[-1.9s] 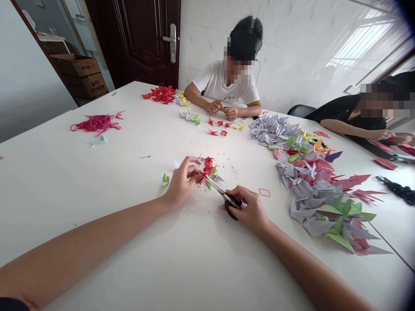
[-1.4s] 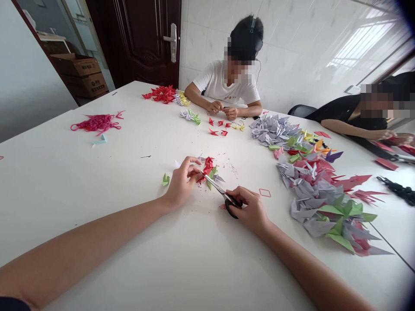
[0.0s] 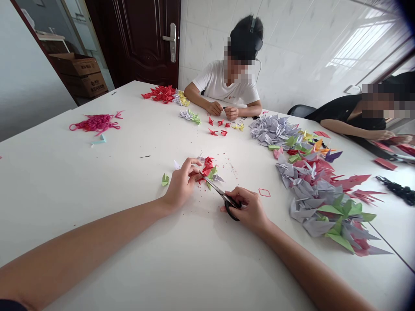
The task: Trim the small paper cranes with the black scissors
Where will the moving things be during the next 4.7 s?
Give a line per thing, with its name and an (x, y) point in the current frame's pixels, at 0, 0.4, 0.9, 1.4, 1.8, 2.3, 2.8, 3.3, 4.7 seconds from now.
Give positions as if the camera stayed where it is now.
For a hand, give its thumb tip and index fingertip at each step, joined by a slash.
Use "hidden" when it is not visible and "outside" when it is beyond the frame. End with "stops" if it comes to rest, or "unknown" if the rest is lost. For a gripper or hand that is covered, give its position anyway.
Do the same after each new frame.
left hand: (199, 174)/(201, 167) (199, 173)/(200, 167) (199, 173)/(200, 167) (198, 173)/(199, 167) (201, 174)/(200, 165) (203, 175)/(201, 166) (202, 178)/(204, 168) stops

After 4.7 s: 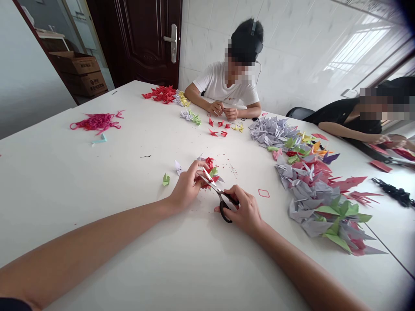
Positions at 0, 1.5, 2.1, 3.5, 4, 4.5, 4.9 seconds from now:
black-handled scissors: (220, 194) (232, 188) (229, 192) (232, 185) (238, 181) stops
small red paper crane: (206, 181) (201, 169) (201, 170) (201, 170) (200, 168) (203, 166) (206, 153)
left hand: (204, 181)/(208, 170) (198, 170)/(199, 170) (198, 171)/(199, 171) (198, 171)/(199, 171) (195, 171)/(204, 170) (197, 169)/(207, 167) (211, 157)/(210, 151)
right hand: (218, 204)/(227, 198) (235, 197)/(235, 193) (232, 199)/(231, 194) (233, 195)/(237, 187) (234, 190)/(241, 183) (233, 189)/(240, 182) (233, 187)/(239, 181)

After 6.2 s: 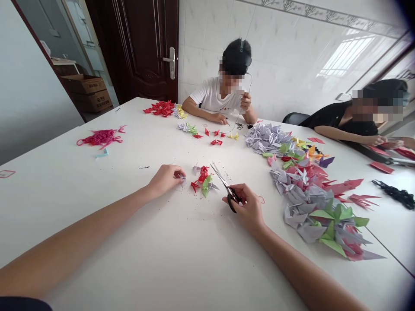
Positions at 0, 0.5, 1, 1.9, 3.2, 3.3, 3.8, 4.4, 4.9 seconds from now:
black-handled scissors: (228, 189) (223, 194) (221, 196) (223, 194) (220, 199) stops
small lavender paper crane: (182, 178) (192, 183) (189, 177) hidden hidden hidden hidden hidden hidden
left hand: (185, 179)/(185, 178) (194, 183)/(195, 180) (191, 182)/(193, 178) (193, 190)/(202, 188) (191, 183)/(183, 181) (191, 183)/(185, 182) (192, 183)/(194, 179) (192, 183)/(197, 180) (190, 183)/(197, 182)
right hand: (224, 197)/(230, 190) (223, 203)/(225, 195) (224, 204)/(223, 196) (224, 200)/(226, 194) (224, 204)/(223, 198) (224, 204)/(222, 199) (225, 203)/(224, 198) (225, 206)/(222, 200) (225, 206)/(221, 201)

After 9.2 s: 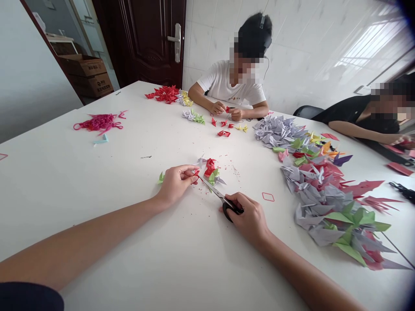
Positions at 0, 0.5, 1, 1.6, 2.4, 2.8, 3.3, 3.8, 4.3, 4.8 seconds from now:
black-handled scissors: (223, 198) (224, 198) (230, 192) (227, 196) (226, 197) (226, 199) (224, 199) (230, 192) (227, 195) (224, 198)
right hand: (230, 206)/(227, 202) (231, 207)/(227, 201) (234, 197)/(235, 195) (231, 203)/(229, 199) (231, 204)/(229, 201) (231, 204)/(228, 201) (232, 204)/(227, 202) (232, 201)/(232, 197) (228, 203)/(231, 199) (227, 205)/(228, 201)

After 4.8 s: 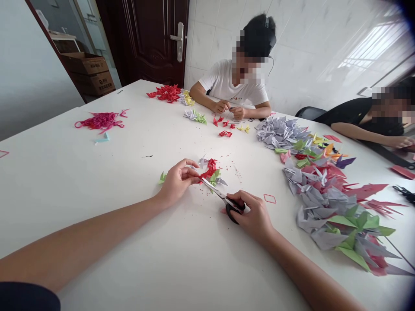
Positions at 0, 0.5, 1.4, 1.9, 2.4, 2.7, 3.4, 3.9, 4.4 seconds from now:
small red paper crane: (203, 176) (204, 181) (203, 184) (203, 184) (203, 186) stops
left hand: (204, 178)/(198, 170) (205, 181)/(199, 171) (207, 181)/(198, 173) (207, 181)/(197, 173) (209, 183)/(199, 173) (209, 183)/(200, 173) (210, 185)/(200, 174) (208, 185)/(199, 174) (208, 186)/(203, 179)
right hand: (228, 206)/(229, 202) (226, 207)/(227, 202) (223, 208)/(228, 204) (224, 210)/(229, 207) stops

